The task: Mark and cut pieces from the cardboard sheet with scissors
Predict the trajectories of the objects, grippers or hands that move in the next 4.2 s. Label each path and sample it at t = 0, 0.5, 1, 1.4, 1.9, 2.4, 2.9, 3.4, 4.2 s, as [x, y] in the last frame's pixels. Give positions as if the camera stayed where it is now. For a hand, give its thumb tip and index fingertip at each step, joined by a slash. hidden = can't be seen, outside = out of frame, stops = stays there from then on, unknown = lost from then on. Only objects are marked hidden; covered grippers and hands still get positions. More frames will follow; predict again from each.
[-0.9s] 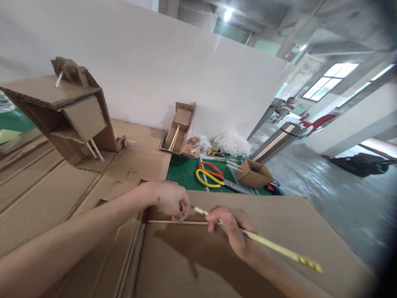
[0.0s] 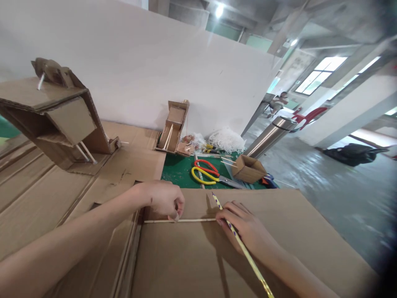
yellow patterned pencil: [237, 238] [239, 239] [240, 238] [240, 238] [240, 238] [241, 239] [242, 239] [252, 240] [225, 257]
right hand: [223, 218]/[219, 225] [224, 218]/[219, 224] [223, 218]/[219, 224] [223, 218]/[219, 224] [223, 219]/[220, 225] [222, 218]/[218, 224] [222, 218]/[217, 224] [220, 217]/[210, 236] [189, 229]/[205, 252]

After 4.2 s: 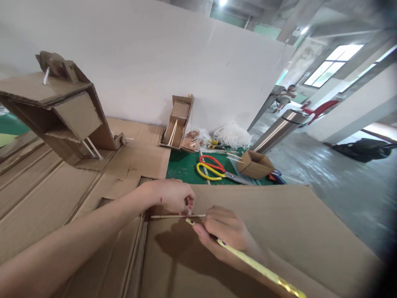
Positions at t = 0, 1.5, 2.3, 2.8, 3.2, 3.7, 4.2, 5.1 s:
yellow patterned pencil: [234, 252] [228, 233] [207, 230] [205, 234] [219, 227] [213, 221] [205, 223] [192, 227]
left hand: [187, 215]/[189, 216] [183, 214]/[188, 216] [178, 213]/[185, 215] [178, 213]/[185, 215] [185, 216]/[188, 215] [183, 212]/[186, 215] stops
right hand: [198, 223]/[213, 246] [188, 216]/[204, 233] [171, 224]/[187, 229] [166, 233]/[179, 232] [203, 210]/[197, 230] [192, 211]/[199, 229] [180, 218]/[185, 230] [170, 224]/[174, 233]

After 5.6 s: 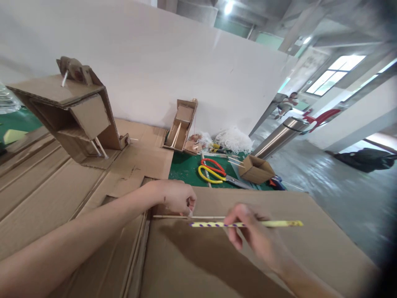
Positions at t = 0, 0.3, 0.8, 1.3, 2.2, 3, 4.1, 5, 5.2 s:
yellow patterned pencil: [245, 224] [277, 201] [293, 199] [298, 199] [301, 200] [330, 202] [216, 177] [209, 185] [209, 185]
thin wooden stick: [189, 217] [190, 216] [194, 214] [192, 191] [185, 176] [194, 178] hidden hidden hidden
large cardboard sheet: [246, 245] [246, 245] [246, 245] [246, 245] [246, 245] [248, 243] [251, 253] stops
left hand: [188, 216]/[189, 216] [189, 214]/[189, 215] [188, 208]/[185, 216] [186, 188]/[184, 192] [180, 173]/[179, 176] [198, 179]/[191, 182] [201, 186]/[196, 187] stops
right hand: [236, 206]/[225, 227] [265, 184]/[257, 205] [263, 184]/[247, 198] [263, 184]/[248, 198] [263, 185]/[249, 199] [264, 192]/[255, 190] [216, 182]/[217, 185] [213, 173]/[214, 167] [215, 173]/[218, 169]

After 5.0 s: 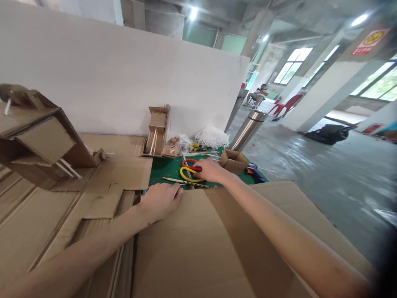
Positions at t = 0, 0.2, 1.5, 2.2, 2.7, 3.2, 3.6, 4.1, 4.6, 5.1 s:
left hand: [181, 191]/[176, 195] [181, 190]/[177, 195] [367, 214]/[262, 190] unknown

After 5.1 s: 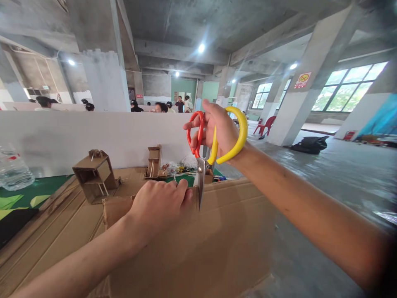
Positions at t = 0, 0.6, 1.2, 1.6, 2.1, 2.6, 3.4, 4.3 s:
right hand: [207, 91]/[199, 122] [199, 91]/[191, 126] [203, 91]/[194, 125] [201, 93]/[194, 128] [196, 100]/[194, 130] [193, 99]/[192, 131] [189, 104]/[191, 133] [191, 102]/[186, 133]

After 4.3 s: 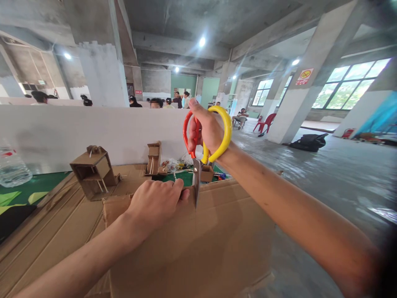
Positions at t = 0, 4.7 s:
red and yellow handled scissors: [198, 163] [193, 172]
right hand: [193, 93]/[187, 127] [191, 112]/[188, 142]

